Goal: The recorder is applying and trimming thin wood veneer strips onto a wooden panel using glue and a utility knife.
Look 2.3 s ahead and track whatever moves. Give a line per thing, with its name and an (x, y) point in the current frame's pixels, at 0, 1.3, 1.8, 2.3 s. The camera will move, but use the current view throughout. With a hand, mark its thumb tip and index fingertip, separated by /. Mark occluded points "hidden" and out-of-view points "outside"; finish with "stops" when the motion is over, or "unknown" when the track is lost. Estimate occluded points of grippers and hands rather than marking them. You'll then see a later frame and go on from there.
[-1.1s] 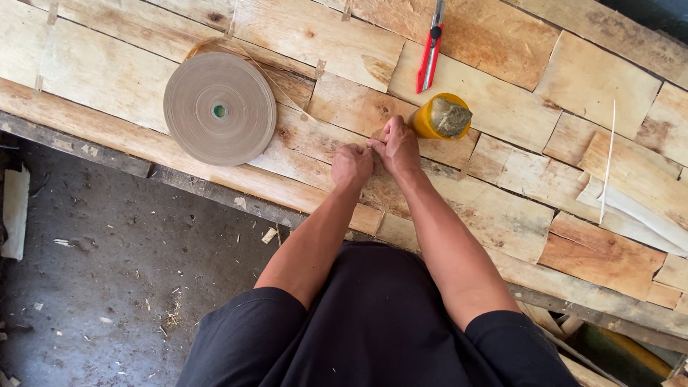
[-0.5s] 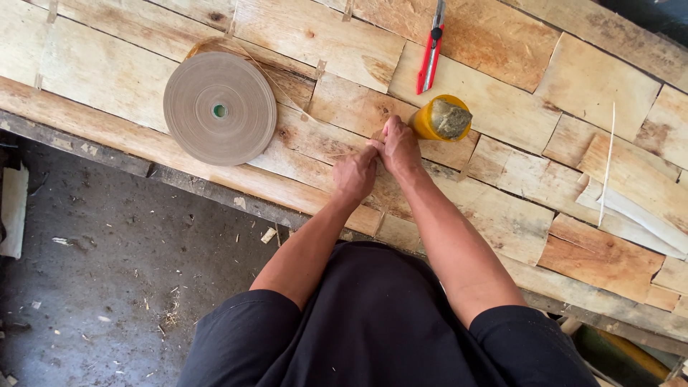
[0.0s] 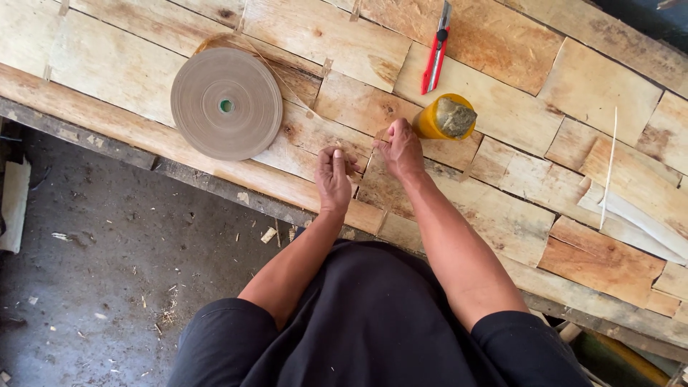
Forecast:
short strip of brown paper tape: (353, 164) (374, 248) (369, 242) (366, 238)
left hand: (338, 149)/(345, 151) (371, 247)/(376, 247) (367, 237)/(367, 235) (368, 231)/(363, 233)
right hand: (372, 143)/(393, 130) (375, 244)/(374, 239) (370, 236)/(373, 234) (369, 224)/(374, 225)

